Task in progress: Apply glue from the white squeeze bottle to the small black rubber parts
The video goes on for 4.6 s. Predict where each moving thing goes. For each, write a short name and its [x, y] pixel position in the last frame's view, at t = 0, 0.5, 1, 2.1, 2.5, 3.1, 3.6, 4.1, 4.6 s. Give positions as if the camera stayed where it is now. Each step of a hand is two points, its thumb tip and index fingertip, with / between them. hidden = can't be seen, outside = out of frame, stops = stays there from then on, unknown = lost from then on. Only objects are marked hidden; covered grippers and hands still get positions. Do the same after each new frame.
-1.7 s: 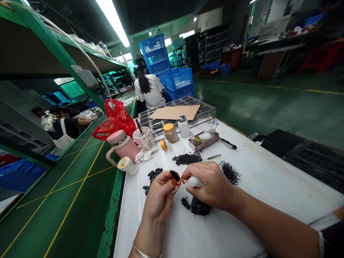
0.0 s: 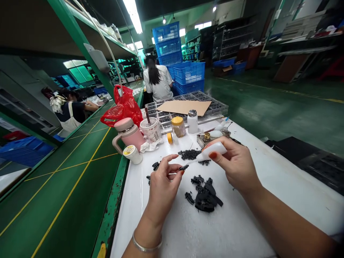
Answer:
white squeeze glue bottle: [213, 150] [212, 150] [212, 151] [214, 149] [213, 147] [200, 165] [202, 167] [194, 179] [202, 164]
left hand: [184, 171]/[178, 157] [184, 173]/[181, 159] [183, 174]/[181, 160] [183, 173]/[181, 159] [184, 171]/[174, 153] [185, 171]/[171, 151] [185, 171]/[174, 153] [184, 167]/[191, 175] [185, 169]/[190, 176]
right hand: [206, 152]/[208, 153] [207, 149]/[207, 153] [206, 149]/[207, 153] [207, 148]/[208, 152] [204, 154]/[209, 144] [185, 170]/[187, 172] [188, 167]/[189, 170] [195, 170]/[186, 170] [187, 165]/[187, 168]

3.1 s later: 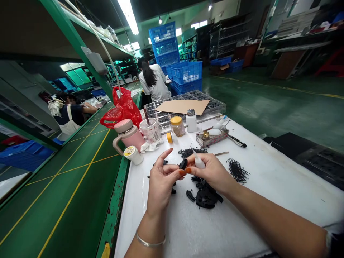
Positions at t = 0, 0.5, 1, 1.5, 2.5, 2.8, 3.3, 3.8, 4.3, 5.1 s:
white squeeze glue bottle: [199, 163] [201, 165] [194, 177] [202, 162] [220, 142] [220, 144] [212, 152] [207, 162] [207, 167] [207, 169]
curved black rubber part: [183, 164] [184, 165] [184, 164] [185, 164] [203, 150] [202, 150] [196, 161] [191, 171] [190, 177] [192, 185]
tiny black plastic piece: hidden hidden hidden hidden hidden hidden [184, 157] [178, 168] [180, 173] [187, 179]
left hand: [185, 169]/[171, 150] [185, 169]/[173, 152] [184, 165]/[191, 173] [185, 167]/[190, 174] [181, 158]/[185, 159] [183, 157]/[185, 161] [183, 156]/[181, 158] [180, 165]/[177, 161] [183, 169]/[179, 169] [188, 175]/[183, 177]
right hand: [185, 169]/[187, 170] [188, 166]/[189, 168] [194, 168]/[186, 168] [187, 163]/[187, 166] [205, 144]/[210, 153] [204, 146]/[207, 153] [197, 155]/[202, 164] [191, 166]/[199, 175] [190, 173]/[197, 181] [191, 178]/[202, 186]

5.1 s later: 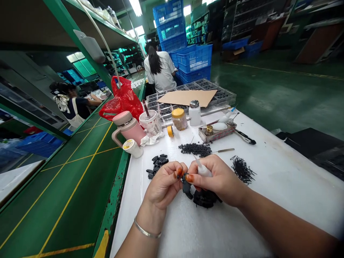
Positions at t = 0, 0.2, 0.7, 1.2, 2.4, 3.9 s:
white squeeze glue bottle: [204, 170] [203, 169] [202, 169] [200, 165] [230, 150] [207, 172]
curved black rubber part: hidden hidden hidden hidden [165, 167] [182, 173]
left hand: [184, 174]/[179, 176] [184, 173]/[179, 175] [182, 171]/[180, 176] [185, 172]/[182, 174] [173, 169]/[173, 167] [184, 171]/[183, 168]
right hand: [185, 179]/[198, 188] [185, 178]/[199, 189] [183, 180]/[198, 187] [184, 177]/[195, 182] [232, 158]/[230, 159] [194, 169]/[191, 174]

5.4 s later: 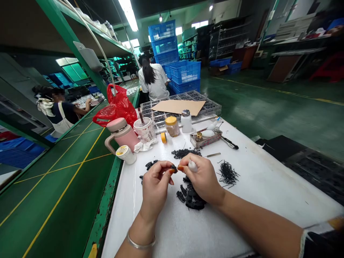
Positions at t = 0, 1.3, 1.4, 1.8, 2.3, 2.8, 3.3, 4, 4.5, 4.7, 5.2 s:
white squeeze glue bottle: [192, 166] [191, 167] [190, 167] [191, 165] [192, 182] [190, 175] [193, 171] [203, 159] [214, 150] [212, 148] [204, 172]
curved black rubber part: [174, 168] [175, 170] [175, 170] [172, 169] [174, 176] [173, 172] [174, 174] [157, 163] [157, 163] [159, 165] [166, 169]
thin black pin: [177, 168] hidden hidden hidden hidden hidden hidden hidden [197, 170] [197, 170] hidden
left hand: [173, 168]/[173, 165] [174, 173]/[176, 171] [173, 172]/[175, 170] [175, 169]/[174, 168] [176, 174]/[177, 174] [175, 173]/[176, 171] [175, 176]/[174, 174] [158, 162]/[157, 159] [158, 164]/[157, 160] [160, 165]/[160, 161] [168, 169]/[168, 166]
right hand: [180, 164]/[181, 169] [176, 167]/[182, 172] [177, 167]/[182, 172] [175, 166]/[179, 171] [181, 176]/[180, 181] [174, 174]/[180, 184] [177, 173]/[183, 182] [199, 166]/[203, 167] [215, 158]/[212, 155] [211, 154]/[210, 154] [191, 174]/[184, 173]

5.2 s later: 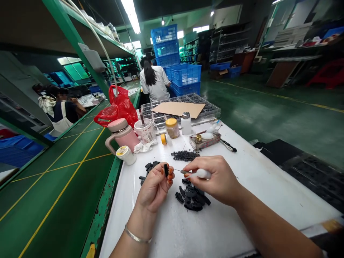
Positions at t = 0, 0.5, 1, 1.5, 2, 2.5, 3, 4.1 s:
white squeeze glue bottle: [203, 173] [193, 179] [192, 180] [192, 175] [188, 174] [189, 170] [187, 168] [190, 166]
right hand: [190, 175]/[183, 174] [188, 178]/[181, 178] [186, 177]/[181, 178] [184, 176]/[183, 180] [180, 173]/[179, 178] [177, 174]/[179, 170] [178, 177]/[181, 182] [178, 170]/[182, 170]

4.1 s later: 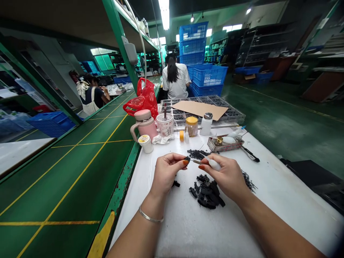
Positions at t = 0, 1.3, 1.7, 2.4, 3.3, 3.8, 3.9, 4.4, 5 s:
white squeeze glue bottle: [213, 164] [234, 155] [220, 161] [218, 157] [211, 169] [215, 164] [215, 164] [212, 164] [222, 164]
curved black rubber part: [187, 160] [172, 153] [170, 153] [179, 156] [197, 166] [198, 167] [197, 167] [197, 164] [203, 162]
left hand: [189, 160]/[186, 159] [175, 154]/[174, 151] [173, 155]/[172, 150] [181, 157]/[180, 152] [199, 165]/[194, 164] [199, 165]/[195, 164] [198, 165]/[196, 164] [197, 165]/[194, 164] [184, 155]/[182, 153]
right hand: [201, 165]/[203, 166] [226, 158]/[228, 159] [218, 164]/[215, 165] [209, 161]/[210, 164] [207, 169]/[203, 166] [203, 165]/[204, 164] [202, 165]/[204, 164] [199, 166]/[201, 171] [206, 162]/[208, 169]

